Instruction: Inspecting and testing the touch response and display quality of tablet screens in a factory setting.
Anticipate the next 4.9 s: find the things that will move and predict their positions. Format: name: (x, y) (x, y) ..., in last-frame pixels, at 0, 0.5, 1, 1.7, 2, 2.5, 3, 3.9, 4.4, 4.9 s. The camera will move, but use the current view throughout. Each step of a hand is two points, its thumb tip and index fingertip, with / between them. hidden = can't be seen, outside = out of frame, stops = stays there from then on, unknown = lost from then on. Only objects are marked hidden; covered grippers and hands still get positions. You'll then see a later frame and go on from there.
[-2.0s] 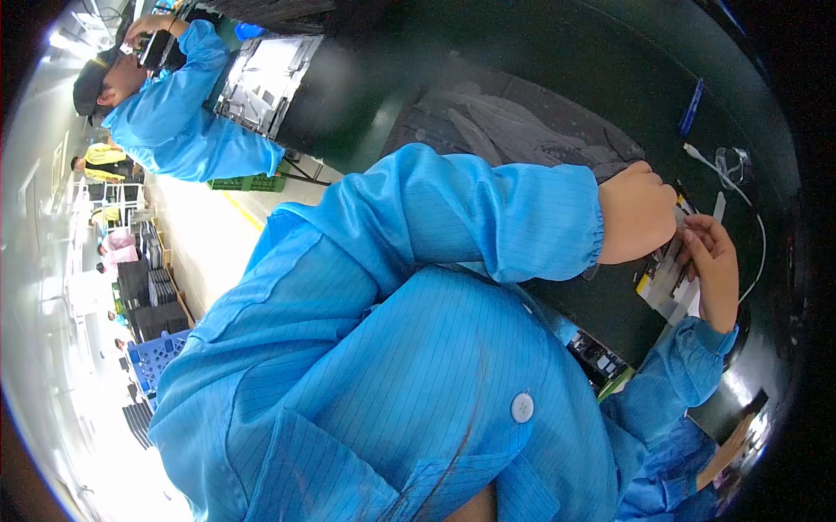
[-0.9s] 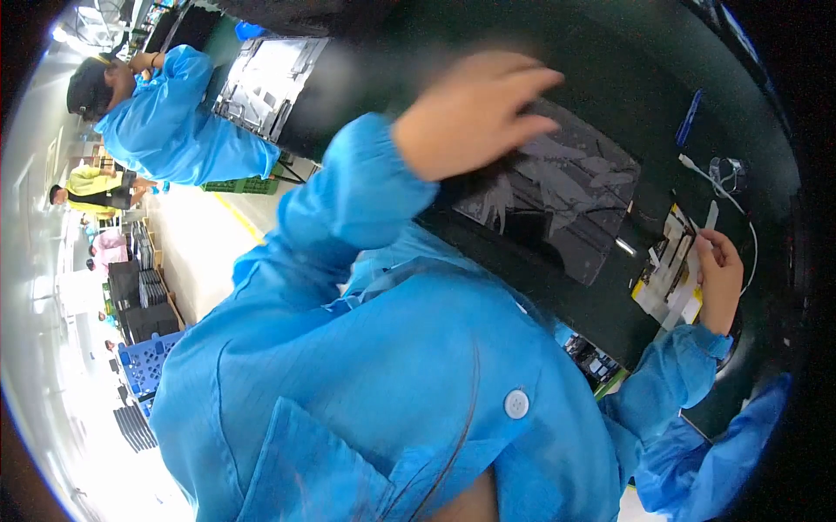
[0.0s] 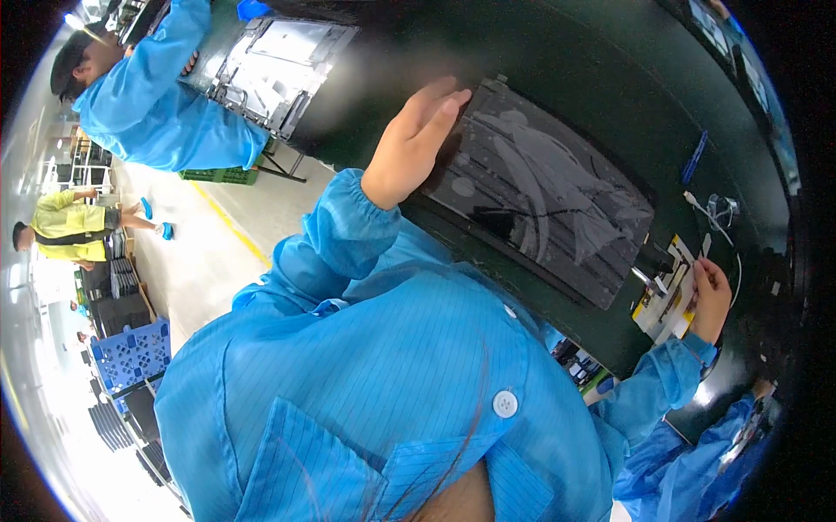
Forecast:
tablet screen panel: (542, 193) (562, 195) (575, 193) (587, 185) (593, 184) (592, 169) (588, 172) (587, 165) (578, 171) (583, 175)
clear protective film: hidden hidden hidden hidden hidden hidden hidden hidden (595, 181) (623, 226)
left hand: (449, 104)/(451, 81) (473, 94)/(481, 73) (495, 98)/(496, 95) (520, 67)/(539, 72) (551, 54)/(571, 89) (548, 58)/(571, 94) (544, 57)/(572, 100) (553, 125)/(552, 87) (510, 57)/(520, 82) (528, 54)/(547, 84)
right hand: (699, 264)/(699, 261) (699, 262)/(699, 261) (720, 323)/(731, 323) (571, 275)/(613, 221) (566, 271)/(577, 255) (561, 214)/(574, 200) (565, 69)/(565, 37) (533, 199)/(528, 136) (594, 187)/(592, 166) (715, 186)/(710, 161)

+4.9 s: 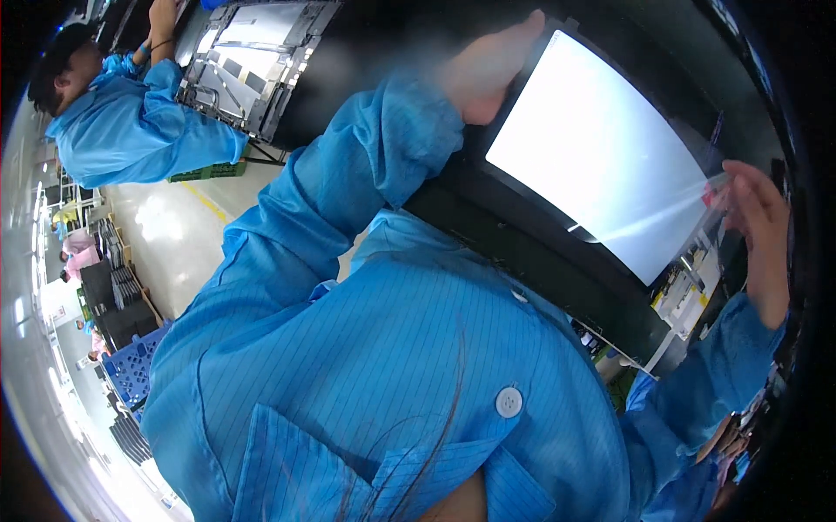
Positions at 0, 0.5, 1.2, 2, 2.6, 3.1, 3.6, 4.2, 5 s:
clear protective film: (640, 209) (600, 219) (611, 185) (599, 168) (640, 155) (673, 207) (632, 165) hidden hidden
left hand: (542, 26)/(560, 58) (529, 27)/(543, 38) (533, 9)/(540, 43) (547, 27)/(573, 51) (591, 82)/(582, 62) (577, 99)/(580, 64) (541, 9)/(586, 53) (557, 19)/(586, 58) (535, 11)/(550, 41)
right hand: (740, 183)/(732, 151) (592, 283)/(590, 255) (599, 304)/(601, 279) (646, 291)/(648, 266) (670, 162)/(673, 166) (750, 224)/(746, 216) (656, 181)/(682, 141) (594, 248)/(619, 187) (664, 286)/(659, 261)

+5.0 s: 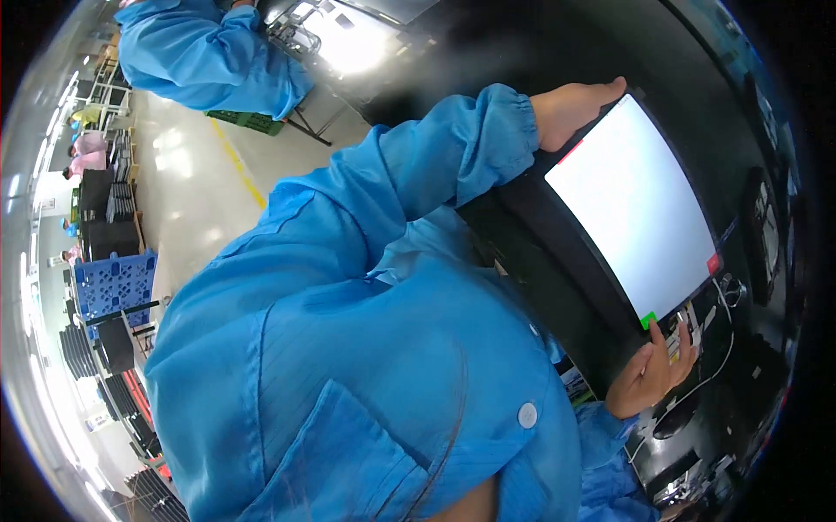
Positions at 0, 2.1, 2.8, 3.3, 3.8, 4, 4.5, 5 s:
tablet screen panel: (634, 209) (624, 213) (634, 207) (635, 209) (626, 204) stops
left hand: (619, 87)/(618, 114) (591, 63)/(610, 107) (609, 78)/(630, 123) (609, 78)/(622, 119) (602, 77)/(618, 122) (597, 72)/(613, 116) (587, 63)/(608, 101) (594, 66)/(615, 108)
right hand: (654, 343)/(653, 324) (675, 318)/(682, 310) (711, 380)/(719, 375) (693, 401)/(700, 396) (681, 310)/(691, 296) (670, 310)/(681, 300) (690, 308)/(694, 300) (680, 303)/(676, 301)

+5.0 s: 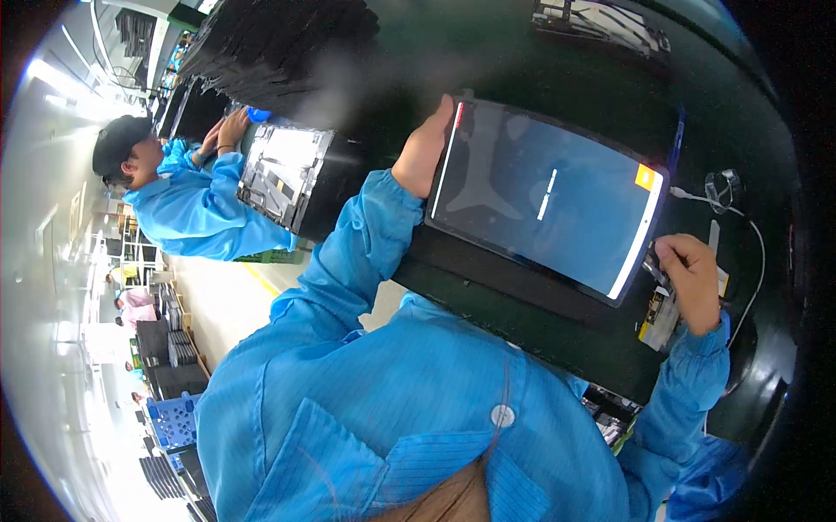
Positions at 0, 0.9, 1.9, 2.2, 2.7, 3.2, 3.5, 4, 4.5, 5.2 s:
white USB cable: (758, 232) (758, 232) (758, 232) (758, 232) (758, 232) (758, 237) (749, 253) (754, 263) stops
left hand: (445, 100)/(485, 119) (466, 98)/(505, 124) (463, 96)/(498, 123) (465, 97)/(493, 123) (461, 98)/(493, 118) (459, 99)/(493, 126) (459, 100)/(494, 126) (439, 103)/(477, 122) stops
right hand: (662, 246)/(660, 247) (755, 326)/(761, 323) (687, 253)/(691, 225) (675, 253)/(682, 242) (595, 277)/(618, 278) (689, 196)/(689, 178) (685, 234)/(687, 225) (660, 245)/(663, 238) (659, 251)/(661, 243) (654, 247)/(657, 241)

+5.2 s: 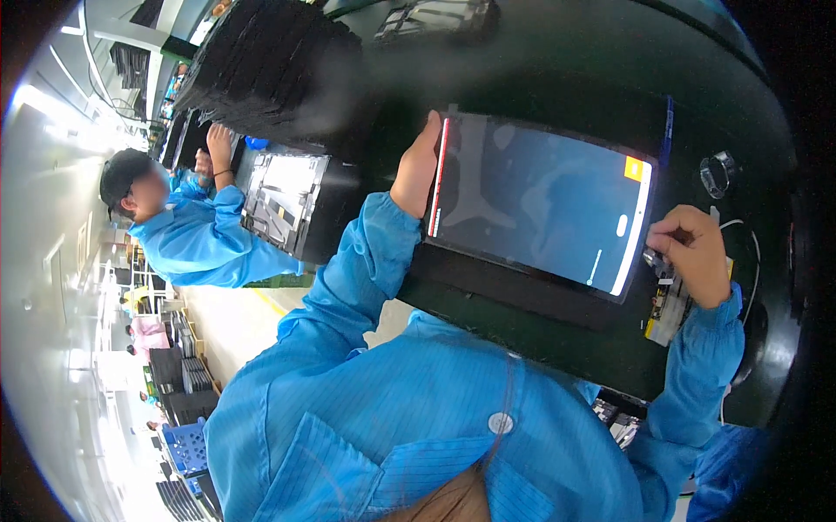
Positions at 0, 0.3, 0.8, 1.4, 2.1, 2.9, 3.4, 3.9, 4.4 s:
tablet screen panel: (539, 202) (542, 201) (543, 200) (547, 195) (542, 198) (542, 203) (542, 200) (526, 207) (375, 426)
white USB cable: (755, 241) (751, 240) (750, 239) (723, 222) stops
left hand: (431, 118)/(472, 132) (436, 116)/(478, 134) (436, 117)/(480, 133) (440, 115)/(479, 132) (439, 114)/(477, 130) (445, 114)/(481, 132) (448, 111)/(485, 127) (470, 134)/(482, 123) (476, 344)/(485, 371)
right hand: (654, 243)/(657, 236) (653, 245)/(657, 231) (657, 240)/(660, 227) (679, 218)/(712, 157) (704, 269)/(703, 264) (720, 245)/(720, 233) (682, 273)/(693, 249) (682, 247)/(700, 211) (648, 200)/(663, 160)

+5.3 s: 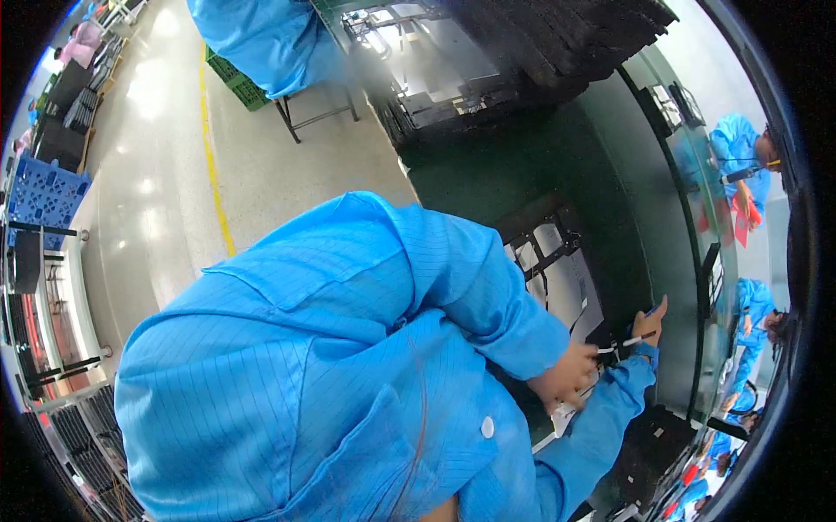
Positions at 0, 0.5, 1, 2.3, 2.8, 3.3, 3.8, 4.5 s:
tablet screen panel: (555, 281) (584, 243) (592, 230) (643, 181) (630, 133) stops
tablet screen panel: (425, 63) (425, 63) (425, 63) (425, 63) (425, 63) (425, 63) (422, 51) (496, 210)
blue pen: hidden (656, 373) (641, 336) (638, 324) stops
left hand: (536, 414)/(566, 405) (565, 308)/(606, 292) (579, 290)/(614, 273) (630, 242)/(647, 244) (659, 251)/(682, 246) (446, 20)/(436, 3) outside/(374, 9) (436, 135)/(459, 134)
right hand: (644, 312)/(661, 299) (675, 376)/(659, 355) (620, 295)/(621, 311) (676, 345)/(688, 343) (661, 309)/(681, 310) (514, 147)/(522, 136) (459, 90)/(465, 97) (570, 299)/(568, 282)

